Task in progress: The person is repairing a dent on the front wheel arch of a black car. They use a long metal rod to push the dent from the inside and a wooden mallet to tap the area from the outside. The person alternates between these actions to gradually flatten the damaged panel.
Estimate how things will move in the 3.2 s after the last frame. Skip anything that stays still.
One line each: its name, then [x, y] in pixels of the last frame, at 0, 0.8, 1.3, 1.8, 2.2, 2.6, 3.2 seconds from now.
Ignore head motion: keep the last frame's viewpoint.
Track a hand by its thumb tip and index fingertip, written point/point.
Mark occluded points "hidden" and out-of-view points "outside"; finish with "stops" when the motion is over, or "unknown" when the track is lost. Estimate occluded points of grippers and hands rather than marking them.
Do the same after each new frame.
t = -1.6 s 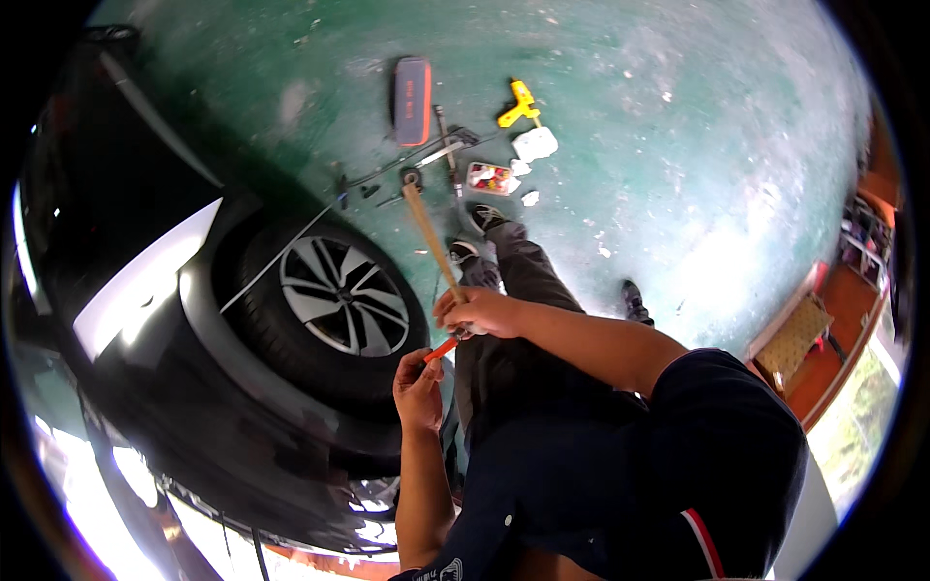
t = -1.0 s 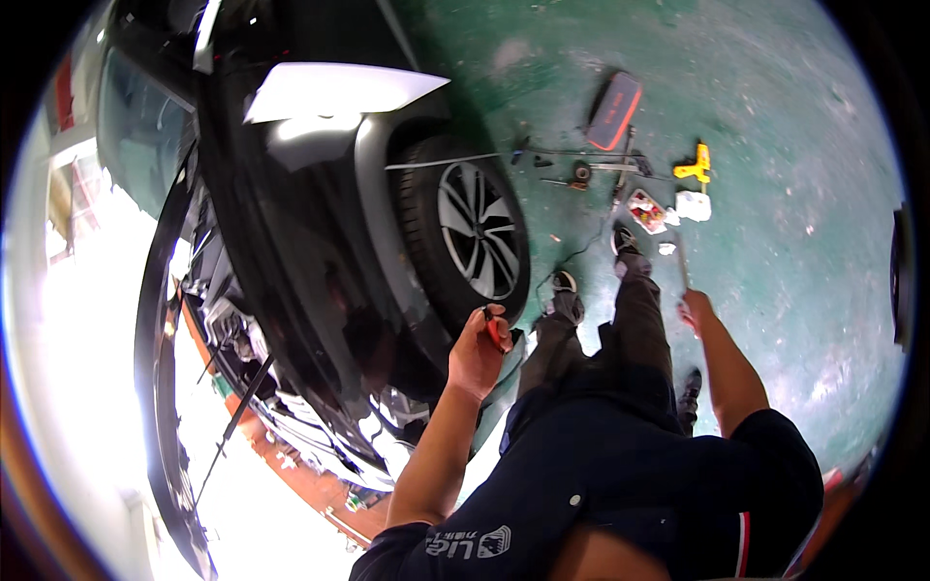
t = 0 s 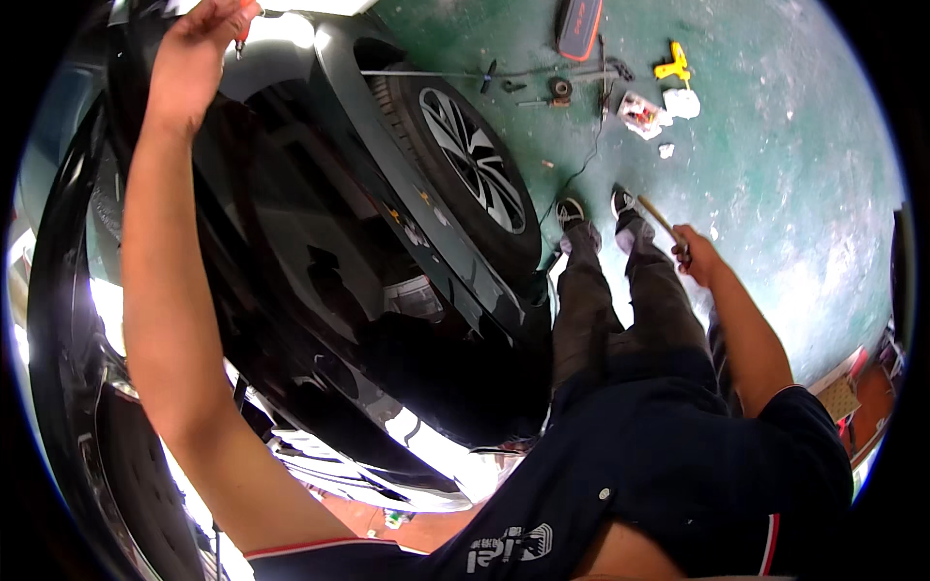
wooden mallet stick: [661, 222] [513, 70] [490, 69] [491, 67] [489, 63] [477, 62] [452, 69]
red tap-down pen: [240, 35] [309, 29] stops
left hand: [251, 9]/[249, 1] [338, 10]/[337, 4] [335, 16]/[332, 11] [323, 14]/[324, 7] stops
right hand: [678, 224]/[672, 236] [525, 72]/[515, 53] [488, 48]/[494, 16] [476, 62]/[497, 21] [471, 69]/[490, 26] [461, 74]/[476, 28] [449, 86]/[457, 41]

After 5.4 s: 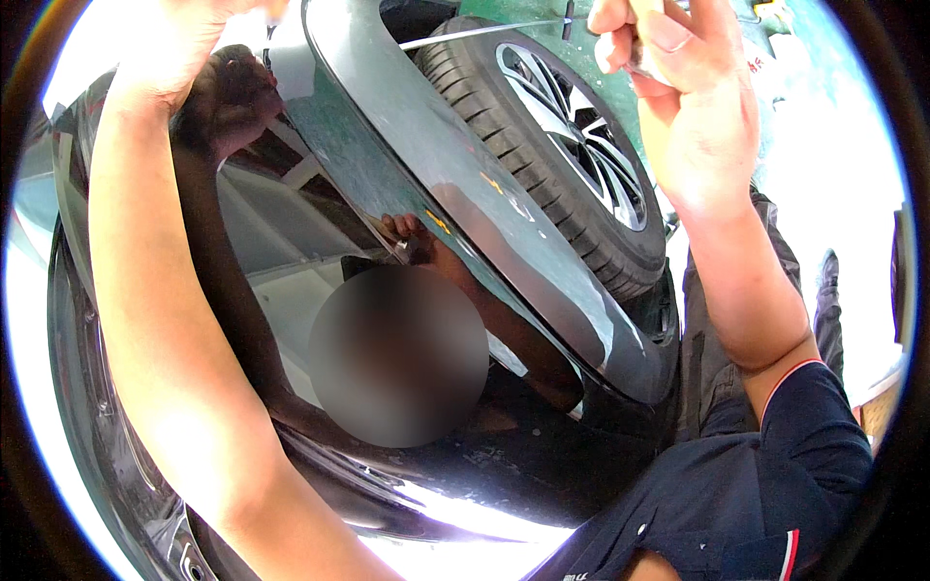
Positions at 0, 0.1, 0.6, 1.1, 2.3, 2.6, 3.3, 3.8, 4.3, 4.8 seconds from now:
wooden mallet stick: [645, 12] [532, 39] [622, 9] [527, 39] [623, 10] [620, 10] [566, 24] [618, 9] [527, 38] [601, 17]
right hand: outside [596, 39]/outside [598, 33]/outside outside [599, 33]/outside [597, 45]/outside [567, 73]/outside [585, 39]/outside [539, 95]/outside [572, 70]/outside

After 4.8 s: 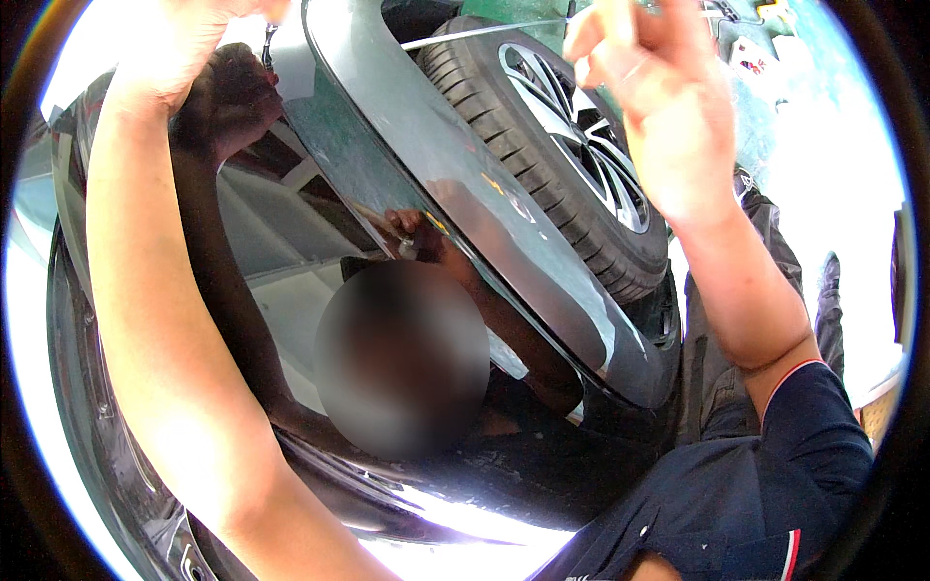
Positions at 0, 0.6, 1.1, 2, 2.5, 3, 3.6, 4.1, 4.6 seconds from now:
wooden mallet stick: [618, 20] [545, 17] [618, 16] [609, 14] [524, 36] [591, 11] [618, 11] [590, 21] [514, 35]
right hand: [588, 76]/outside [559, 96]/outside [599, 53]/outside [594, 46]/outside [526, 12]/outside outside [596, 37]/outside [556, 34]/outside [531, 53]/outside

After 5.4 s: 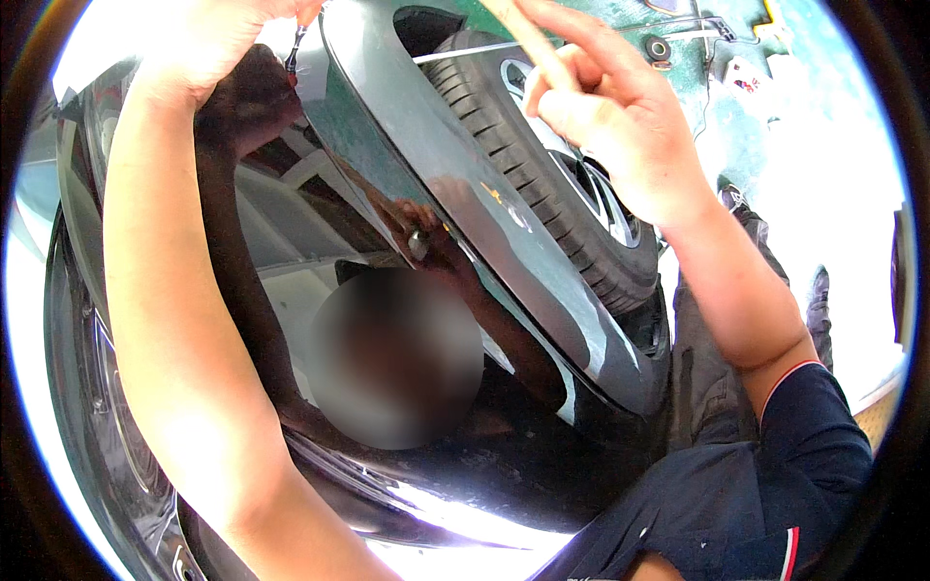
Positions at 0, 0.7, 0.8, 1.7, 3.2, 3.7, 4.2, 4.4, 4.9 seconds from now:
wooden mallet stick: [529, 41] [546, 13] [546, 11] [672, 84] [790, 41] [773, 56] [755, 37] [752, 35] [734, 56]
red tap-down pen: [301, 29] [305, 27] [310, 29] [210, 80] [785, 66] [773, 84] [766, 70] [766, 64] hidden
small clear plastic parts box: [743, 80] [743, 80] [743, 80] [743, 80] [770, 53] [758, 66] [761, 70] [771, 70] [759, 63]
left hand: outside outside outside [229, 79]/[228, 58] [755, 213]/[756, 217] [759, 210]/[760, 214] [765, 203]/[768, 209] [769, 197]/[771, 202] [775, 180]/[778, 184]
right hand: [555, 91]/[532, 16] [583, 92]/outside [585, 91]/outside [705, 169]/[676, 141] [782, 76]/[789, 84] [774, 97]/[781, 101] [767, 78]/[774, 78] [767, 71]/[776, 72] [756, 70]/[752, 63]

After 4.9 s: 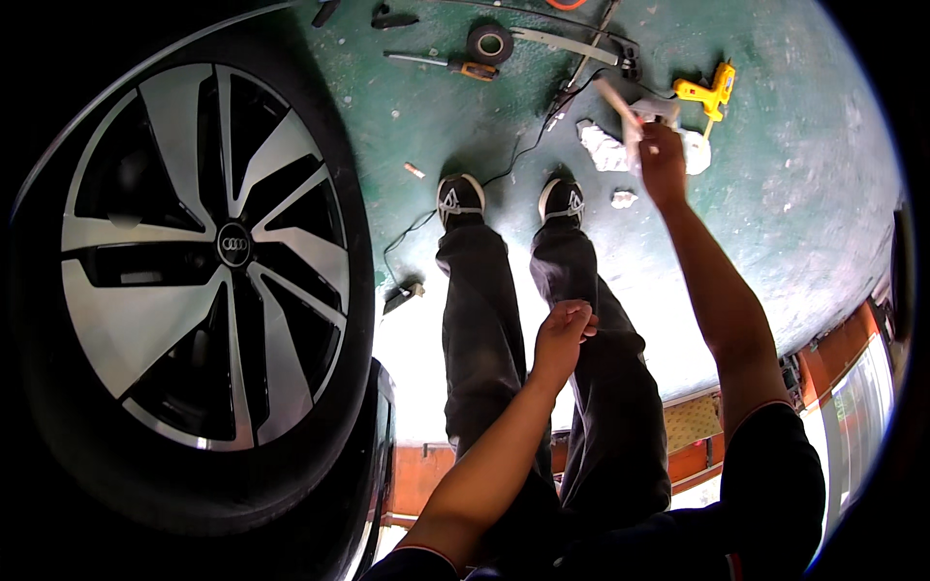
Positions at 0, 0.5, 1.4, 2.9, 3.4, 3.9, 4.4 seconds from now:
wooden mallet stick: [622, 109] [591, 100] stops
long hooked metal rod: [124, 80] [124, 80] [193, 152] outside outside outside outside
small clear plastic parts box: [652, 125] [630, 136] stops
left hand: [585, 308]/[588, 307] [566, 291]/[571, 287] unknown
right hand: [644, 138]/[644, 126] [419, 63]/[422, 36] [251, 57]/[294, 53] unknown

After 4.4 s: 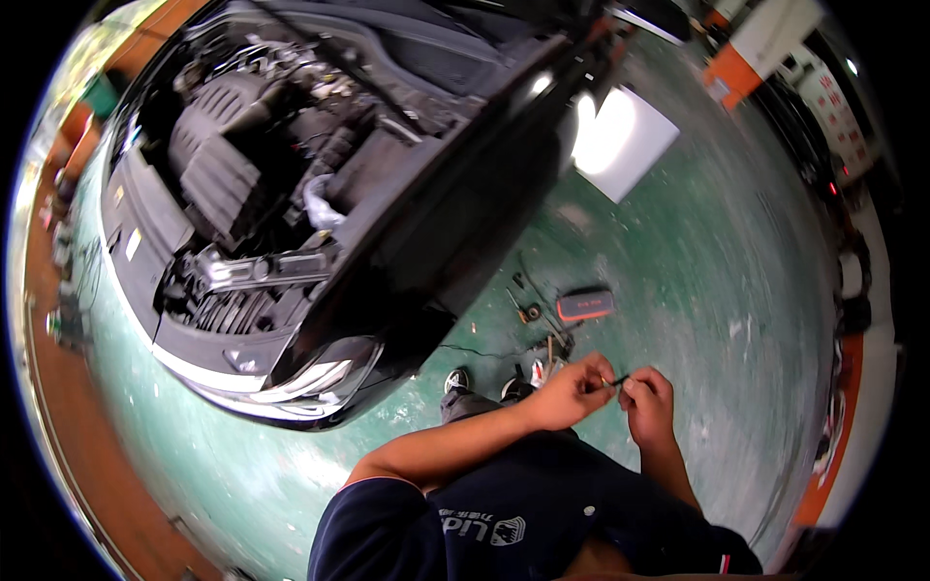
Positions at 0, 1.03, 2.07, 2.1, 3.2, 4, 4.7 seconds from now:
long hooked metal rod: [599, 386] [571, 398] [644, 346] [644, 346] [623, 342] [684, 322] [729, 306]
small black tip cap: [620, 381] [683, 385] [741, 404] [741, 402] [753, 393] [692, 338] [663, 344]
left hand: [606, 390]/[607, 379] [673, 401]/[677, 380] [775, 346]/[746, 353] [775, 342]/[747, 351] [781, 333]/[756, 344] [697, 307]/[706, 280] [661, 358]/[662, 321]
right hand: [628, 381]/[627, 387] [689, 395]/[686, 379] [723, 416]/[745, 402] [724, 414]/[745, 401] [732, 388]/[747, 389] [752, 391]/[754, 382] [811, 380]/[815, 364]

